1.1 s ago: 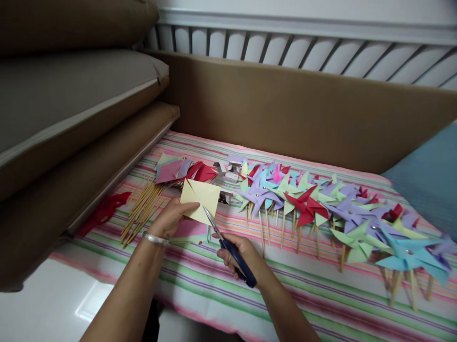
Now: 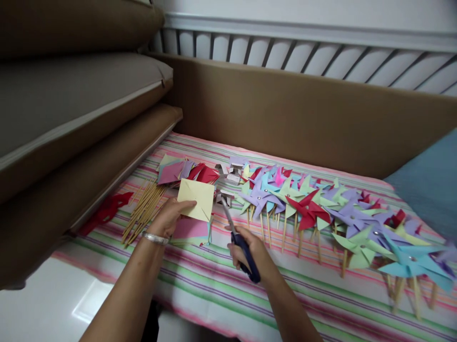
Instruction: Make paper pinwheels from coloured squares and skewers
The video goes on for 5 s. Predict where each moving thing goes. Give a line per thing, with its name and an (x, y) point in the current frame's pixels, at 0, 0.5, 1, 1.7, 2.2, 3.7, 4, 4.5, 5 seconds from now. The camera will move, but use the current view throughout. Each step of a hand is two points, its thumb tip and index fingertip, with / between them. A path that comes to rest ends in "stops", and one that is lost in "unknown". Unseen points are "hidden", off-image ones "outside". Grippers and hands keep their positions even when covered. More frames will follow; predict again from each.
blue-handled scissors: (239, 240) (255, 231) (248, 236) (238, 244) (232, 249) (230, 249) (255, 237) (259, 231) (265, 227)
pale yellow paper square: (196, 199) (224, 236) (240, 216) (200, 198) (201, 201) (200, 202) (205, 207) (232, 242) (237, 221)
left hand: (200, 203)/(200, 199) (224, 235)/(226, 235) (237, 220)/(240, 217) (202, 201)/(201, 196) (200, 205)/(203, 200) (200, 206)/(202, 201) (204, 211)/(206, 206) (233, 239)/(237, 237) (243, 225)/(242, 214)
right hand: (226, 243)/(225, 228) (241, 232)/(245, 214) unknown

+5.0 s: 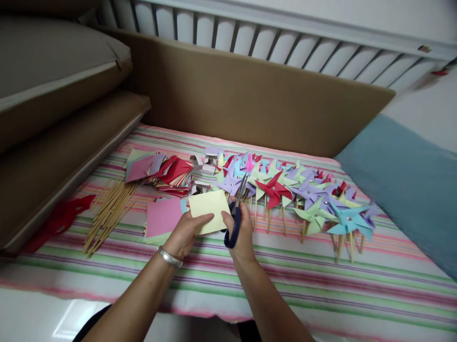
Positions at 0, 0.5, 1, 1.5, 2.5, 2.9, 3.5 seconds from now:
blue-handled scissors: (236, 212) (218, 235) (214, 239) (214, 241) (212, 239) stops
pale yellow paper square: (210, 211) (180, 196) (178, 198) (180, 198) (179, 199) stops
left hand: (214, 213)/(215, 203) (184, 199)/(186, 192) (179, 200)/(184, 197) (181, 201)/(185, 197) (180, 203)/(184, 196) stops
right hand: (223, 210)/(230, 199) (206, 236)/(204, 227) (201, 245)/(200, 238) (200, 245)/(199, 238) (197, 245)/(196, 236) stops

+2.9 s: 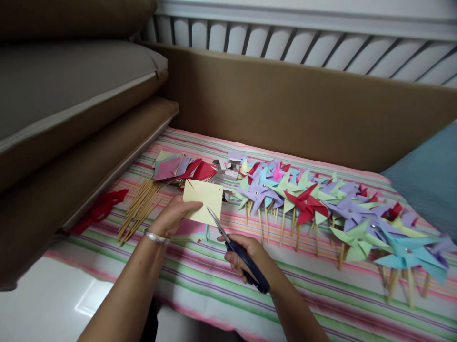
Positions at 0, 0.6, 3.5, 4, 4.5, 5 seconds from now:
blue-handled scissors: (235, 247) (234, 247) (239, 231) (242, 229) (245, 229) (228, 237)
pale yellow paper square: (203, 201) (202, 202) (251, 211) (253, 217) (210, 231) (203, 234)
left hand: (204, 204)/(207, 199) (205, 204)/(207, 198) (169, 166)/(167, 164) (206, 208)/(203, 191) (188, 216)/(185, 216) (194, 219)/(177, 200)
right hand: (222, 252)/(219, 241) (221, 251)/(217, 240) (230, 238)/(229, 217) (234, 234)/(232, 216) (237, 232)/(235, 215) (221, 239)/(220, 218)

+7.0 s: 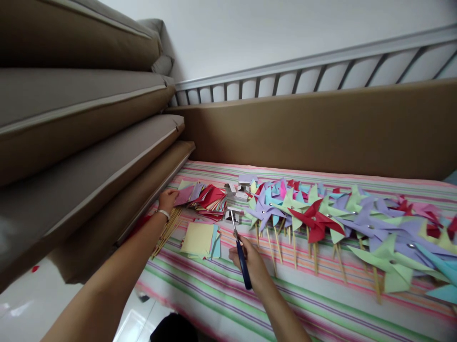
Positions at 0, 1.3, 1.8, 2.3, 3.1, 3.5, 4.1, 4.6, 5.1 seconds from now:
blue-handled scissors: (239, 248) (241, 246) (266, 235) (271, 227) (237, 246) (234, 245) (242, 252) (248, 255) (247, 257)
pink paper square: (184, 195) hidden (233, 226) (241, 216) (211, 204) (211, 205) (208, 209) (214, 215) (215, 217)
right hand: (233, 253)/(232, 235) (232, 248)/(234, 232) (255, 231)/(258, 219) (257, 223)/(267, 214) (228, 243)/(229, 231) (224, 244)/(225, 241) (232, 251)/(233, 250) (239, 257)/(237, 251) (236, 259)/(234, 254)

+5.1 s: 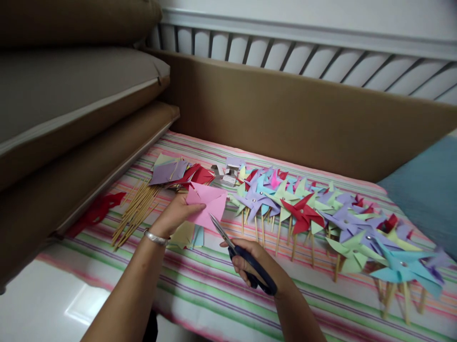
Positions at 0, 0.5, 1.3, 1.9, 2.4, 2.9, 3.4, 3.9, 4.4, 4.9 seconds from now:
blue-handled scissors: (239, 252) (235, 251) (246, 256) (259, 233) (271, 226) (241, 246) (236, 249) (234, 249) (233, 251) (266, 233)
pink paper square: (206, 206) (205, 205) (203, 204) (231, 249) (238, 219) (205, 203) (204, 204) (204, 204) (203, 204) (219, 231)
left hand: (207, 206)/(208, 205) (207, 205)/(208, 201) (205, 204)/(206, 201) (236, 244)/(239, 241) (240, 219)/(241, 213) (208, 203)/(208, 198) (207, 203)/(208, 198) (207, 204)/(208, 199) (205, 204)/(206, 199) (220, 230)/(223, 226)
right hand: (229, 257)/(222, 246) (225, 255)/(218, 242) (238, 264)/(229, 248) (247, 237)/(247, 216) (257, 223)/(265, 210) (232, 247)/(225, 234) (225, 252)/(220, 242) (223, 255)/(218, 242) (223, 256)/(218, 245) (248, 234)/(254, 213)

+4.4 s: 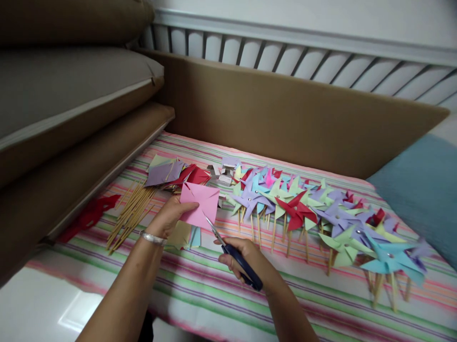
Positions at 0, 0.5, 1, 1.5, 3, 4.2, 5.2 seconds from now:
blue-handled scissors: (229, 250) (261, 231) (268, 226) (258, 225) (234, 251) (258, 233) (246, 237)
pink paper square: (199, 204) (215, 230) (238, 225) (226, 215) (202, 206) (228, 249) (205, 205)
left hand: (201, 205)/(202, 199) (216, 230)/(219, 225) (227, 218)/(229, 219) (230, 215)/(228, 208) (204, 207)/(206, 200) (229, 246)/(235, 239) (209, 205)/(208, 201)
right hand: (220, 256)/(215, 244) (244, 233)/(249, 212) (253, 226)/(258, 211) (244, 223)/(251, 211) (221, 257)/(218, 245) (244, 237)/(246, 214) (234, 240)/(232, 223)

